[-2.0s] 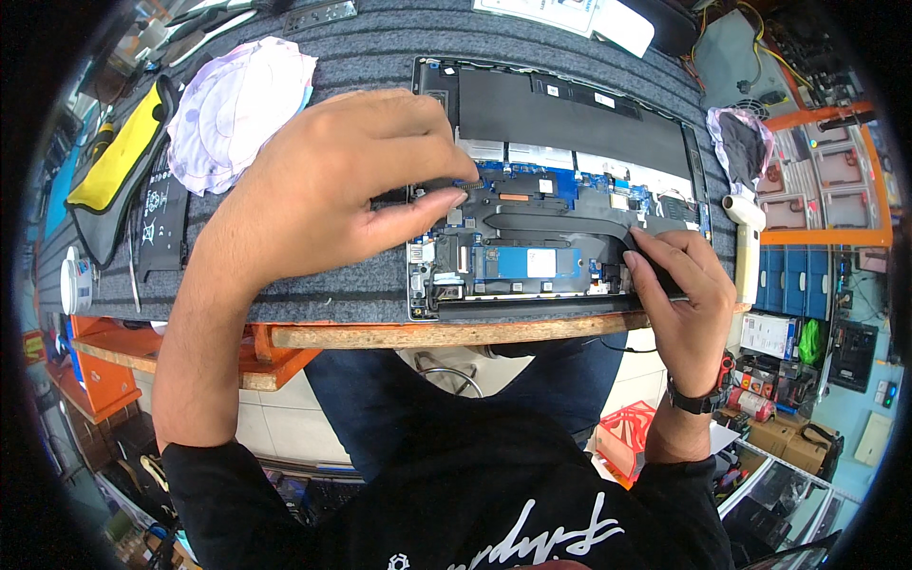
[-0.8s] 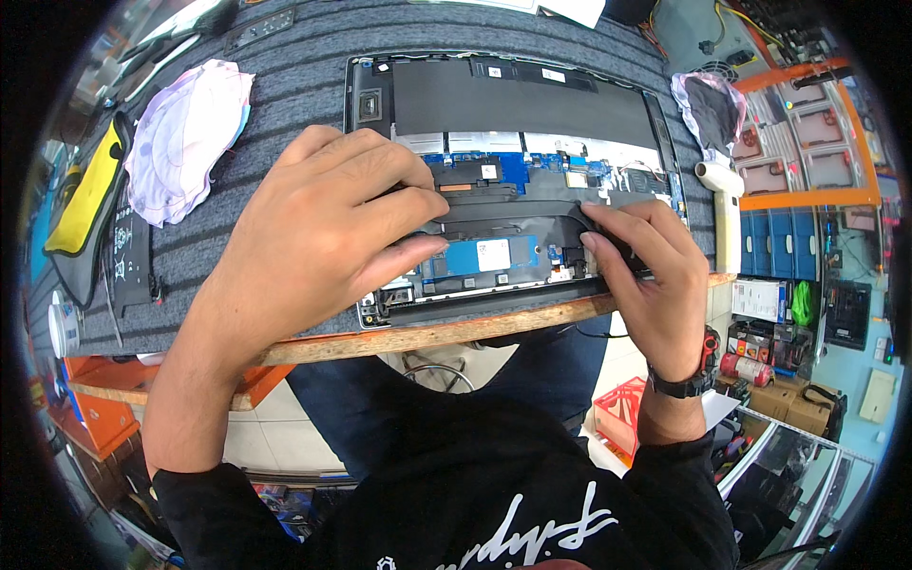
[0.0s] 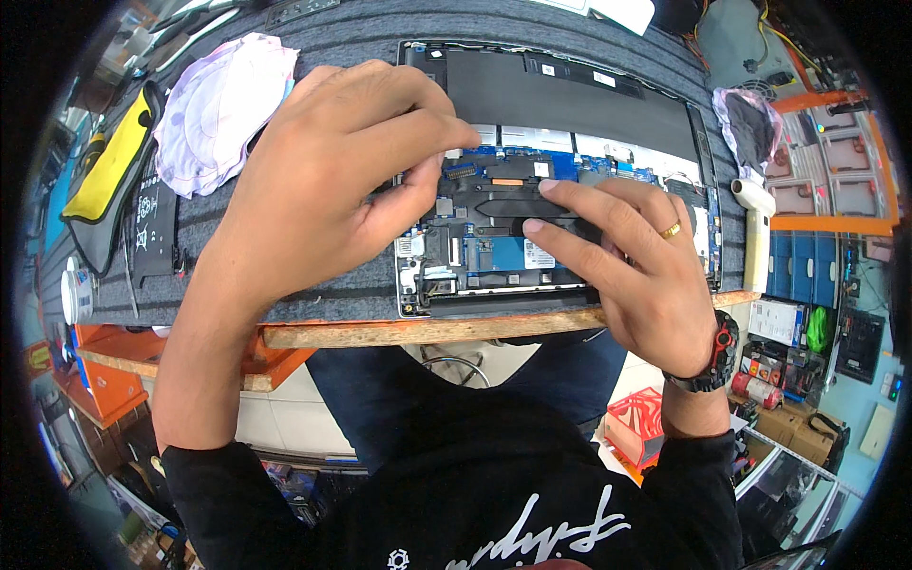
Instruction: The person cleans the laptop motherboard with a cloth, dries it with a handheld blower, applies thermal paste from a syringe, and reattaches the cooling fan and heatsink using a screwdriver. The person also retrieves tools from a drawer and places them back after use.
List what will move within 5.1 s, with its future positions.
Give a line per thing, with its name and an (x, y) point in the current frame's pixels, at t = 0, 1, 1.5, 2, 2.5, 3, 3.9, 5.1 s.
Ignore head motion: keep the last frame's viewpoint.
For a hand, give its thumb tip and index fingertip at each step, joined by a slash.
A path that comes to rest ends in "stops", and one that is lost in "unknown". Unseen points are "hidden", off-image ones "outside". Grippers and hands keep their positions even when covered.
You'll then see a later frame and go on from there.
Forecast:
round pink and lavender cloth: (225, 111) (225, 111) (225, 111) (225, 111) (228, 110) (253, 216) (276, 224) (276, 224)
black-handled screwdriver: hidden hidden hidden (177, 20) (177, 20) (177, 20) (184, 27) outside
black heatsink with heat pipe: (530, 209) (591, 212) (583, 209) (559, 204) stops
left hand: (412, 160)/(461, 139) (423, 266)/(493, 221) (425, 269)/(494, 226) (408, 151)/(427, 94) (111, 84)/(117, 77) (129, 77)/(139, 67) unknown
right hand: (596, 265)/(548, 229) (717, 287)/(692, 264) (704, 291)/(687, 264) (728, 215)/(712, 179) (318, 100)/(252, 90) (318, 299)/(282, 267) (205, 18)/(203, 3) unknown

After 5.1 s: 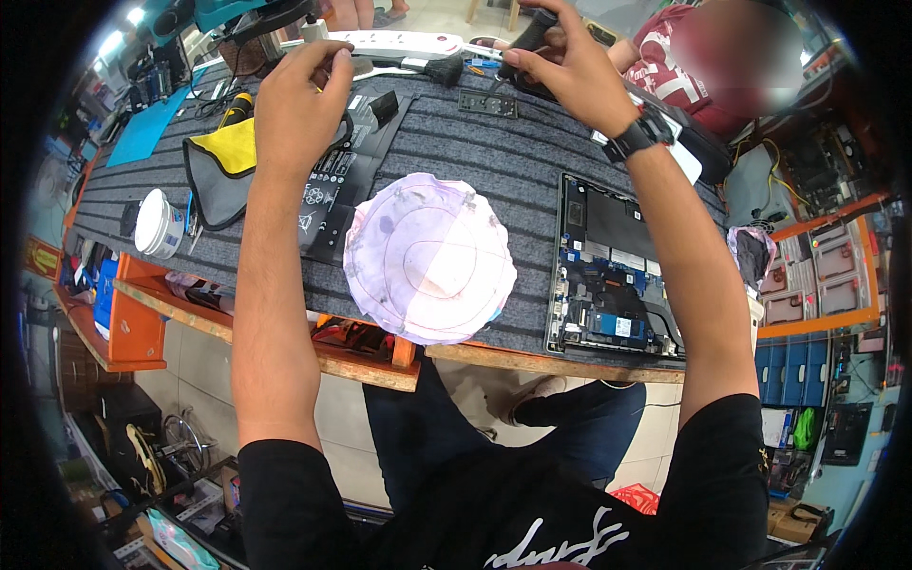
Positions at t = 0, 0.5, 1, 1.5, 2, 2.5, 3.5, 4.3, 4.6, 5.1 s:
black-handled screwdriver: (527, 43) (497, 49) (516, 39) (598, 119) (636, 177) (586, 155) (629, 192) (607, 225) (610, 217) (607, 199)
left hand: (345, 58)/(343, 48) (357, 56)/(354, 47) (362, 56)/(361, 45) (540, 194)/(525, 170) (516, 182)/(523, 168) (498, 171)/(500, 155) (567, 202)/(562, 195) (544, 255)/(534, 237) (548, 252)/(545, 233) (547, 253)/(531, 233)
right hand: (519, 53)/(525, 8) (491, 60)/(496, 7) (509, 47)/outside (589, 126)/(607, 58) (651, 164)/(672, 92) (581, 165)/(591, 97) (702, 170)/(736, 85) (603, 241)/(653, 127) (599, 243)/(651, 129) (597, 251)/(650, 139)

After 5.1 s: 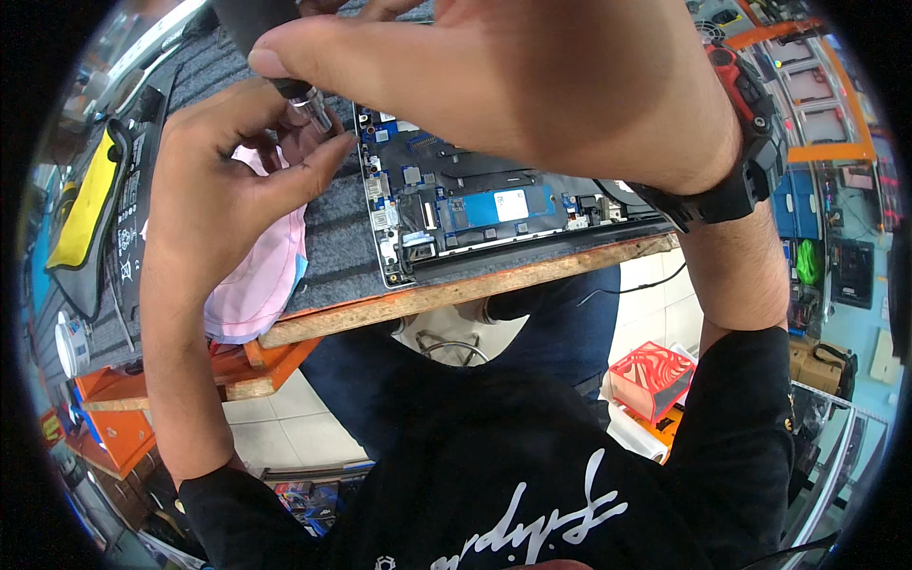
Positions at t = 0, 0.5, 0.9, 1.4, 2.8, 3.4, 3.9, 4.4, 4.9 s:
black-handled screwdriver: (271, 40) (237, 40) (340, 93) (638, 105) (623, 119) (624, 106) (625, 116) (593, 121) (604, 122)
left hand: (334, 155)/(295, 143) (319, 164)/(288, 154) (333, 211)/(343, 140) (180, 71)/(191, 32) (289, 108)/(291, 87) (280, 104)/(278, 93) (246, 95)/(248, 79) (228, 95)/(232, 79) (221, 76)/(234, 55)

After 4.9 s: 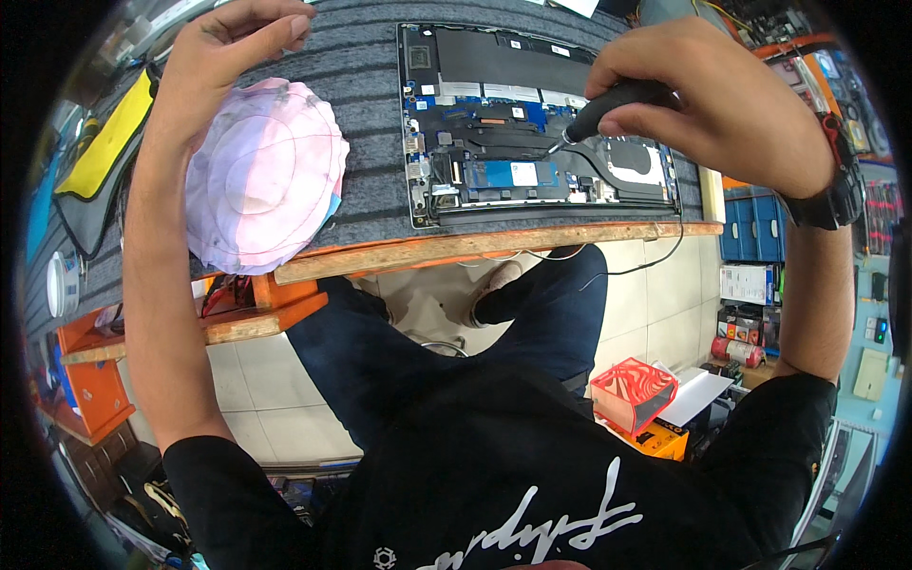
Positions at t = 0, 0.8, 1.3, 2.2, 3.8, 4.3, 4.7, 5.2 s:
black-handled screwdriver: (606, 108) outside outside (543, 62) (504, 59) (496, 64) outside outside
left hand: (282, 34)/(293, 21) (285, 1)/outside outside outside (346, 68)/(346, 56) (350, 63)/(344, 50) outside outside
right hand: (619, 128)/(611, 95) outside outside (571, 76)/(555, 40) (501, 72)/(541, 37) (522, 65)/(558, 37) outside outside

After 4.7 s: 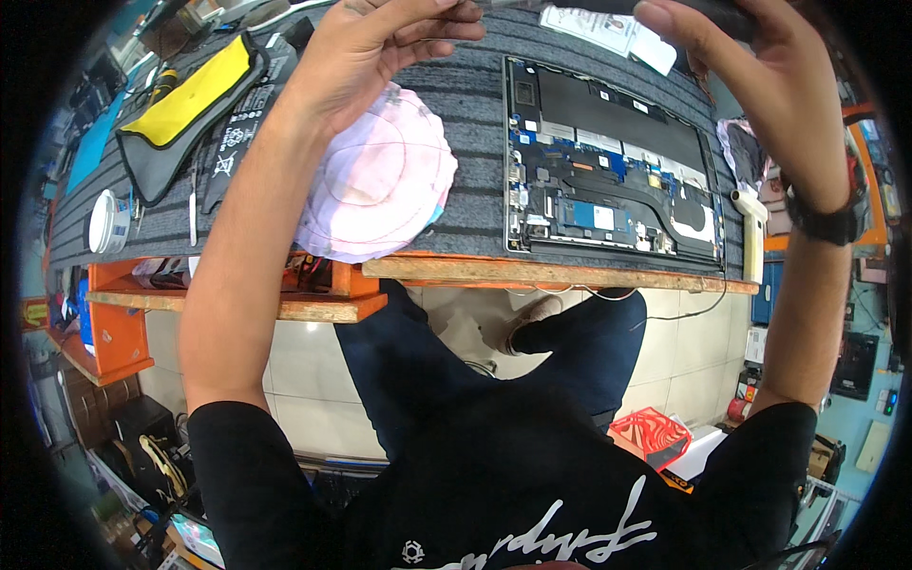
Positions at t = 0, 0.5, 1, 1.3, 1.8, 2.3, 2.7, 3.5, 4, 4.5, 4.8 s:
black-handled screwdriver: (620, 6) (694, 2) (690, 2) (718, 7) (734, 21) (672, 133) (652, 153) (610, 168) (633, 152) (626, 148) (617, 154)
left hand: outside/(453, 2) outside outside outside outside outside outside (451, 87)/(451, 70) (463, 96)/(461, 84) (464, 93)/(460, 81) (457, 77)/(459, 63)
right hand: (632, 21)/outside outside outside outside outside (695, 139)/(685, 95) (673, 173)/(659, 135) (655, 171)/(658, 138) (649, 168)/(660, 133) (648, 174)/(670, 139) (643, 166)/(678, 141)

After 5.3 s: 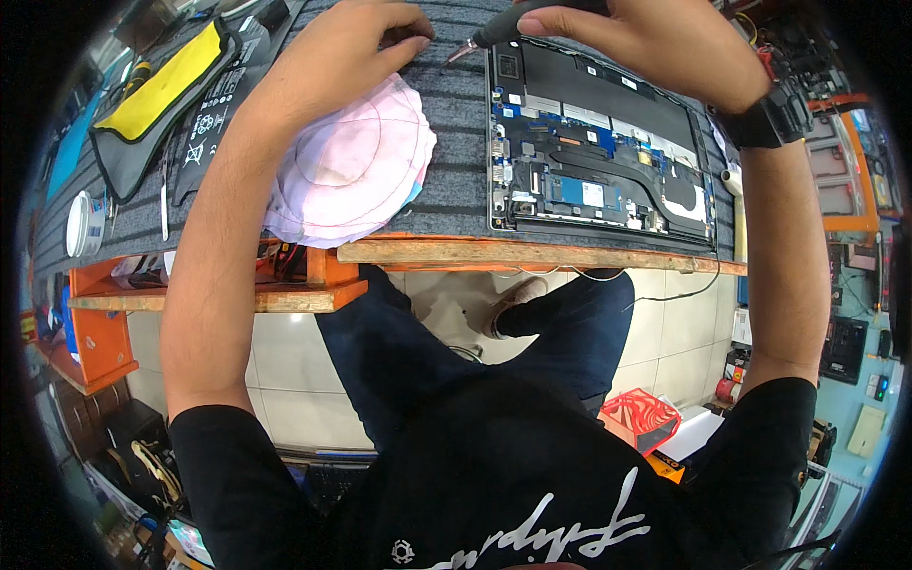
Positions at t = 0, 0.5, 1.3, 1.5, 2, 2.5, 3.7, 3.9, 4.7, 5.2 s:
black-handled screwdriver: (510, 24) (534, 14) outside outside outside (680, 109) (675, 117) (661, 122) (674, 112) (665, 118)
left hand: (421, 43)/(423, 28) (436, 69)/(439, 48) (434, 49)/(435, 28) (438, 49)/(442, 28) (435, 60)/(440, 40) (447, 33)/(442, 19) (436, 24)/(419, 15) (434, 25)/(422, 14) (419, 37)/(418, 22) (419, 36)/(416, 23)
right hand: (543, 22)/outside (551, 21)/outside outside outside (583, 5)/outside (702, 119)/(694, 83) (660, 117)/(691, 103) (665, 104)/(692, 92) (656, 97)/(690, 102) (706, 136)/(709, 108)

